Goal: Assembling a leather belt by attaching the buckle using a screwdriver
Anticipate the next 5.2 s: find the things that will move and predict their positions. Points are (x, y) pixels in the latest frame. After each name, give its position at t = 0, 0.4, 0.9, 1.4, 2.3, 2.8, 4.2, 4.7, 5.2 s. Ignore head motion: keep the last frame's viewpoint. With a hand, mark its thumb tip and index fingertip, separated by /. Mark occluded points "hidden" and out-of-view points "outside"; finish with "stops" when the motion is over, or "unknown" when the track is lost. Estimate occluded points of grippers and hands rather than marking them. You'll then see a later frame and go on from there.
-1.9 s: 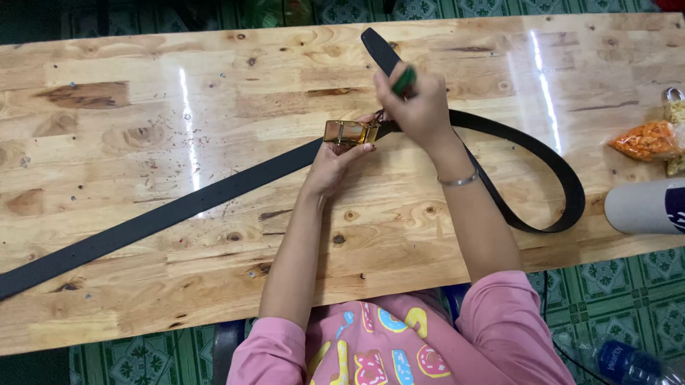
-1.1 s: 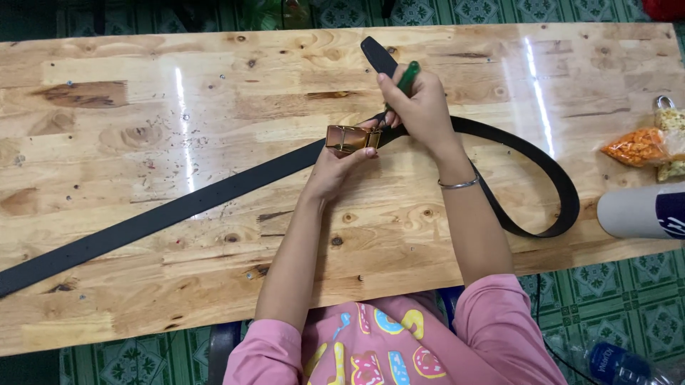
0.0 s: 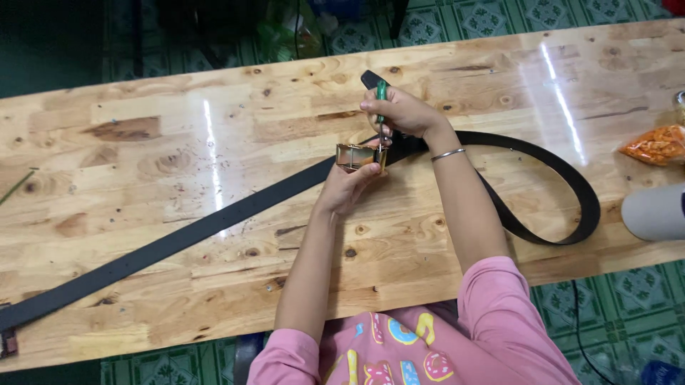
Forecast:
black belt with gold clamp buckle: (590, 210) (590, 206) (589, 200) (590, 198) (594, 200) (593, 196) (593, 195) (588, 200) (583, 199)
green-handled screwdriver: (382, 110) (379, 114) (437, 138) (430, 157) (423, 163) (465, 140) (432, 163) (385, 109) (376, 101)
left hand: (383, 167)/(378, 139) (381, 164)/(376, 138) (380, 157)/(369, 130) (376, 153)/(370, 129) (357, 143)/(358, 122) (364, 145)/(366, 134) (393, 180)/(396, 155) (377, 159)/(377, 141) (374, 155)/(377, 140)
right hand: (361, 106)/(374, 115) (361, 102)/(371, 117) (434, 114)/(431, 143) (429, 134)/(427, 156) (410, 150)/(405, 156) (459, 127)/(451, 120) (438, 147)/(432, 160) (366, 103)/(391, 55) (365, 94)/(364, 67)

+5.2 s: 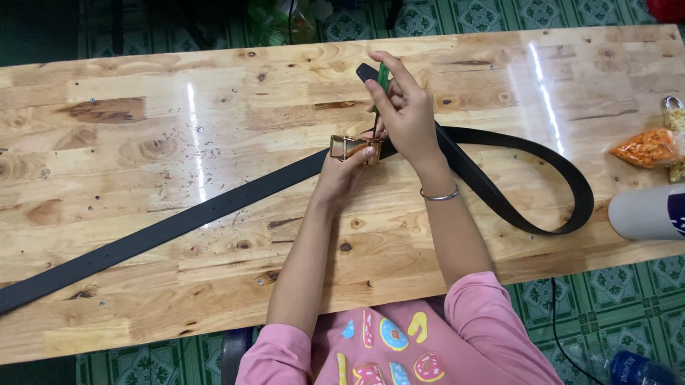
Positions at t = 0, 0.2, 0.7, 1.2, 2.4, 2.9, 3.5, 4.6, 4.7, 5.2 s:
black belt with gold clamp buckle: (583, 201) (584, 200) (587, 202) (586, 204) (588, 202) (591, 200) (593, 197) (591, 186) stops
green-handled screwdriver: (381, 92) (381, 99) (379, 105) (375, 108) (388, 105) (384, 110) (377, 122) (418, 152) (421, 151) (418, 156)
left hand: (374, 149)/(377, 133) (374, 152)/(378, 135) (374, 156)/(379, 139) (377, 159)/(379, 143) (374, 152)/(379, 137) (375, 155)/(379, 141) (384, 156)/(385, 141) (367, 138)/(373, 130) (366, 138)/(372, 131) (369, 145)/(363, 128)
right hand: (370, 84)/(370, 55) (371, 79)/(370, 52) (374, 82)/(365, 56) (374, 88)/(355, 69) (381, 88)/(379, 75) (382, 87)/(371, 77) (372, 100)/(357, 99) (392, 154)/(393, 138) (395, 153)/(396, 136) (388, 151)/(392, 128)

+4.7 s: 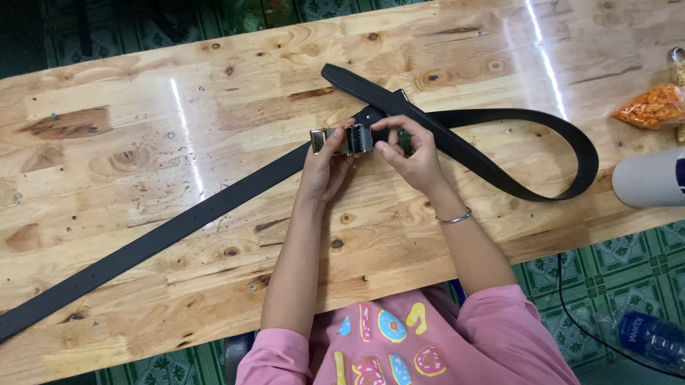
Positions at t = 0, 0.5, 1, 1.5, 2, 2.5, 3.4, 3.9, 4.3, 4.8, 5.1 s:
black belt with gold clamp buckle: (586, 166) (587, 163) (584, 162) (579, 160) (572, 161) (517, 201) (479, 198) (483, 195) (481, 190) (487, 190) (489, 195)
green-handled screwdriver: (404, 139) (400, 146) (396, 155) (389, 161) (392, 151) (434, 218) (413, 236) (411, 234) (416, 232) (422, 243) (419, 244)
left hand: (343, 131)/(350, 121) (349, 136)/(341, 118) (347, 136)/(343, 118) (349, 136)/(342, 117) (350, 135)/(342, 117) (333, 218)/(240, 79) (332, 227)/(318, 197) (331, 222)/(330, 194) (331, 223)/(337, 207) (300, 267)/(353, 251) (275, 277)/(346, 233)
right hand: (376, 144)/(375, 125) (368, 142)/(370, 117) (360, 150)/(362, 123) (357, 154)/(354, 126) (358, 154)/(357, 123) (376, 222)/(390, 197) (354, 220)/(361, 199) (363, 239)/(367, 193) (372, 242)/(373, 197) (379, 257)/(377, 211) (375, 259)/(377, 211)

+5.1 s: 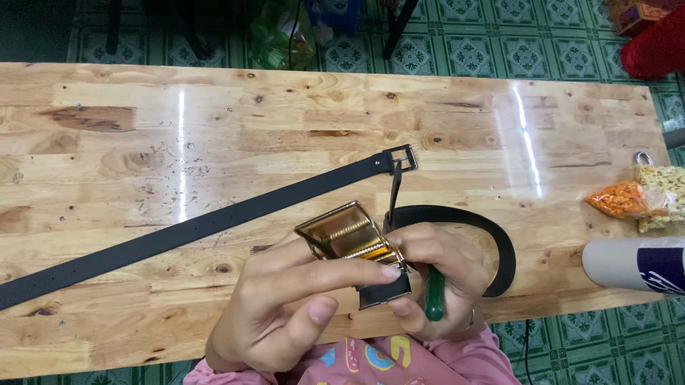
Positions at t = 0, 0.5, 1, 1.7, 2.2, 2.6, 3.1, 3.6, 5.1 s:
black belt with gold clamp buckle: (506, 260) (507, 262) (512, 262) (509, 264) (510, 263) (509, 263) (508, 263) (507, 261) (523, 255)
green-handled screwdriver: (435, 292) (434, 295) (431, 296) (433, 279) (442, 292) (442, 292) (442, 290) (438, 286) (450, 279)
left hand: (328, 303)/(383, 273) (344, 344)/(386, 281) (374, 309)/(389, 288) (350, 274)/(371, 261) (340, 280)/(372, 269) (341, 278)/(370, 265) (379, 317)/(376, 266) (378, 301)/(372, 259) (375, 284)/(397, 284)
right hand: (395, 300)/(396, 256) (392, 305)/(393, 258) (389, 305)/(380, 241) (388, 256)/(377, 238) (389, 283)/(395, 273) (386, 283)/(392, 273) (383, 279)/(395, 271) (381, 270)/(389, 262) (398, 286)/(386, 229)

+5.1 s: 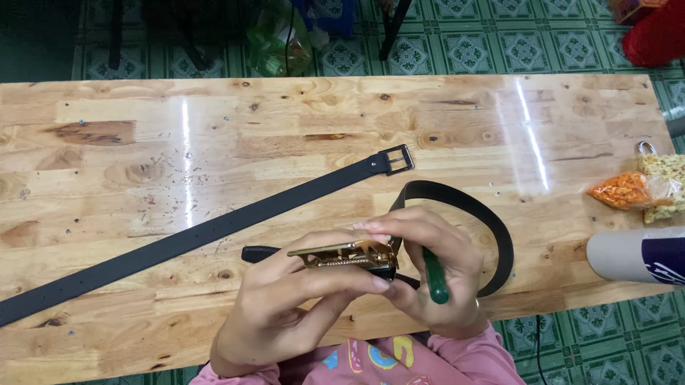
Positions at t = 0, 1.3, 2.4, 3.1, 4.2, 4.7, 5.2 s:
black belt with gold clamp buckle: (504, 248) (516, 242) (444, 290) (519, 259) (585, 249) stops
green-handled screwdriver: (435, 275) (415, 334) (489, 231) (478, 149) (416, 167) stops
black belt with silver pin buckle: (178, 244) (178, 244) (178, 244) (178, 244) (178, 244) (194, 237) (193, 243)
left hand: (361, 283)/(381, 282) (305, 261)/(288, 217) (319, 208)/(297, 151) (311, 260)/(314, 205) (320, 270)/(325, 222) unknown
right hand: (382, 284)/(372, 228) (371, 283)/(363, 276) (442, 205)/(442, 182) (456, 151)/(459, 145) (400, 156)/(419, 148) (398, 162)/(409, 162) (409, 155)/(411, 147)

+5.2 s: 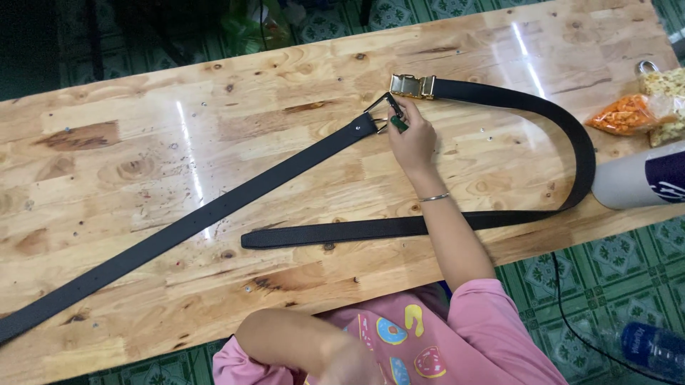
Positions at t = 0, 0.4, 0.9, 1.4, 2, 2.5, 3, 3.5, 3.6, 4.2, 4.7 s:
green-handled screwdriver: (398, 123) (399, 122) (428, 120) (415, 127) (385, 135) (386, 137) (388, 137) (383, 137) (382, 141) (390, 124) (393, 120)
left hand: outside/(200, 346) (358, 146)/(341, 109) (358, 160)/(358, 137) stops
right hand: (392, 111)/(392, 103) (391, 114)/(393, 102) (422, 109)/(425, 105) (407, 113)/(401, 128) (387, 121)/(377, 133) (387, 121)/(378, 133) (380, 121)/(386, 119) (372, 131)/(376, 120) (369, 134)/(370, 121) (379, 120)/(394, 107) (383, 118)/(396, 106)

